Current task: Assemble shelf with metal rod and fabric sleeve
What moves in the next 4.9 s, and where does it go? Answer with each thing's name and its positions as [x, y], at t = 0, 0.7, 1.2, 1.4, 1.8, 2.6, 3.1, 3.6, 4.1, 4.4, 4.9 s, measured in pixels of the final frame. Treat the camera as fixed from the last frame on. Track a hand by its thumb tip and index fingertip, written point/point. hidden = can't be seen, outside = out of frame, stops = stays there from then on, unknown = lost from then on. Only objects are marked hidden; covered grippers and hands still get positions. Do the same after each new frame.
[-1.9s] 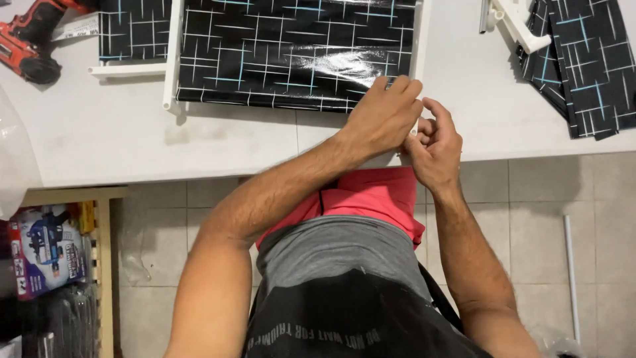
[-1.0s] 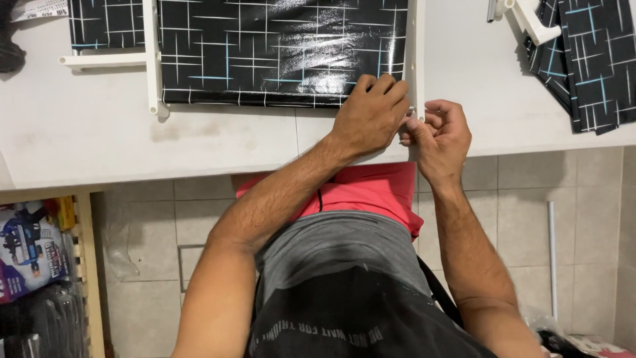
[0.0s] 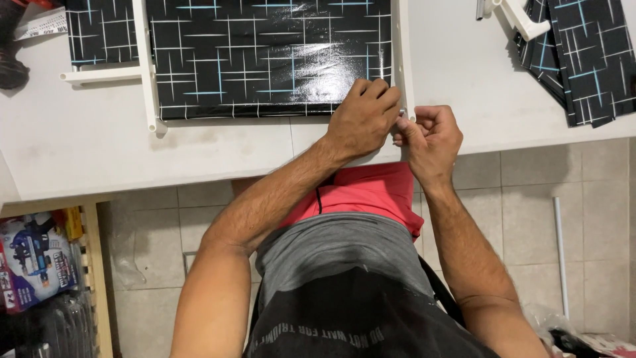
black patterned shelf with white end brackets: [272, 52] [271, 51] [271, 49] [269, 46] [271, 53] [268, 59] [267, 63] [272, 59] stops
left hand: [402, 111]/[390, 112] [397, 109]/[386, 113] [391, 106]/[386, 110] [390, 106]/[388, 104] [397, 107]/[388, 109] [394, 110]/[387, 115] [403, 113]/[388, 116] [312, 119]/[300, 91] [78, 90]/[88, 65] [94, 86]/[113, 55] [112, 98]/[132, 55]
right hand: [404, 119]/[417, 112] [398, 122]/[411, 112] [404, 120]/[410, 110] [403, 120]/[410, 111] [407, 115]/[412, 109] [402, 120]/[407, 113] [401, 121]/[406, 110] [407, 118]/[413, 109] [429, 41]/[423, 30] [450, 55]/[433, 17] [472, 72]/[438, 10]

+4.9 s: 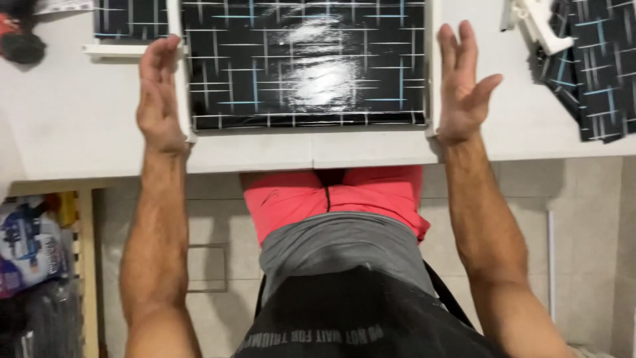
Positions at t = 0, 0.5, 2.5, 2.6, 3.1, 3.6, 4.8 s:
black patterned shelf with white end brackets: [306, 57] [306, 60] [343, 111] [342, 112] [312, 57] outside outside
left hand: [141, 81]/[162, 40] [152, 83]/[171, 40] [79, 86]/outside [111, 71]/outside [122, 79]/[122, 64] [90, 25]/[87, 28] [237, 58]/[232, 43]
right hand: [499, 81]/[466, 20] [495, 84]/[460, 23] [572, 83]/outside [547, 68]/outside [554, 19]/outside [454, 67]/[464, 49] [490, 71]/[497, 62]

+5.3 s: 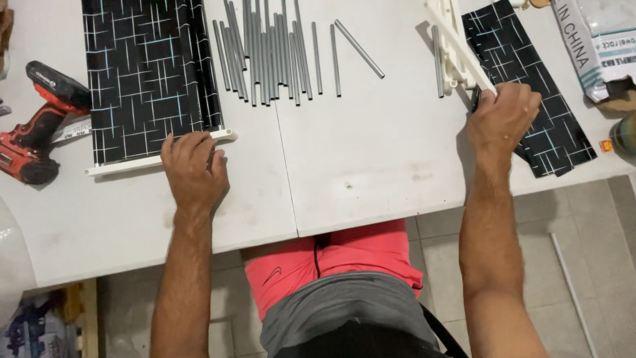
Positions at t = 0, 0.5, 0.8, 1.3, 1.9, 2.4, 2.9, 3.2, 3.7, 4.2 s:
white plastic side bracket: [462, 50] [409, 84] [427, 80] [421, 89] stops
black patterned fabric sleeve: [529, 85] [529, 85] [529, 85] [529, 75] [516, 71] [510, 71] [527, 70] [532, 66] [601, 61] outside
left hand: [221, 148]/[215, 142] [226, 150]/[219, 147] [220, 155]/[221, 149] [219, 153]/[219, 150] [217, 156]/[215, 149] [211, 159]/[210, 154] [210, 157]/[210, 153] [208, 157]/[208, 153] [207, 157]/[205, 150] [204, 157]/[201, 151]
right hand: [483, 89]/[493, 94] [426, 126]/[434, 132] [436, 125]/[450, 124] [528, 136]/[537, 140] [534, 141]/[543, 134] [536, 144]/[542, 127] [553, 122]/[557, 111] [557, 115]/[557, 124] outside outside

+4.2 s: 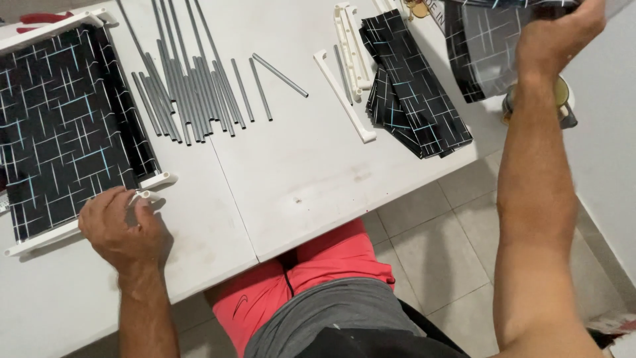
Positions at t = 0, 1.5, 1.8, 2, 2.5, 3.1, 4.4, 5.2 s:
black patterned fabric sleeve: [492, 42] [254, 212] [253, 208] [255, 205] [254, 204] [259, 199] stops
black smartphone: hidden [614, 102] [572, 126] [450, 51] [288, 68] [283, 66] [289, 57] [291, 61]
left hand: [138, 202]/[134, 197] [260, 184]/[238, 177] [266, 172]/[245, 172] [261, 170]/[242, 173] [257, 170]/[248, 164] stops
right hand: [546, 7]/outside [612, 125]/[616, 124] [575, 111]/[571, 96] [485, 78]/[429, 50] [310, 59]/[269, 74] [306, 58]/[265, 73] [312, 58]/[280, 70] [289, 69]/[285, 79]

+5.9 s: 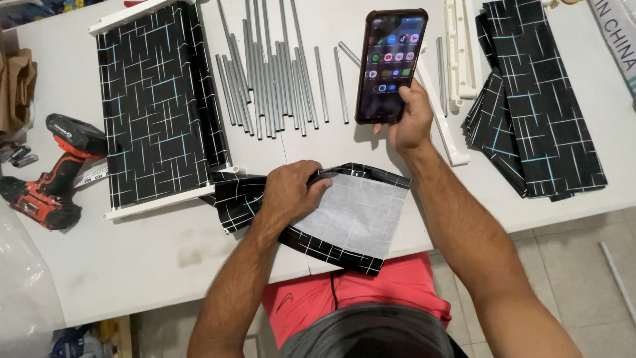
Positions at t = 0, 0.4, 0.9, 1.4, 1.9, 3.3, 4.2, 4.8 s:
right hand: [399, 86]/[384, 85] [392, 84]/[381, 84] [411, 79]/[382, 81] [363, 105]/[382, 90] [364, 104]/[381, 88] [372, 99]/[377, 87] [376, 104]/[376, 87] [374, 107]/[376, 87]

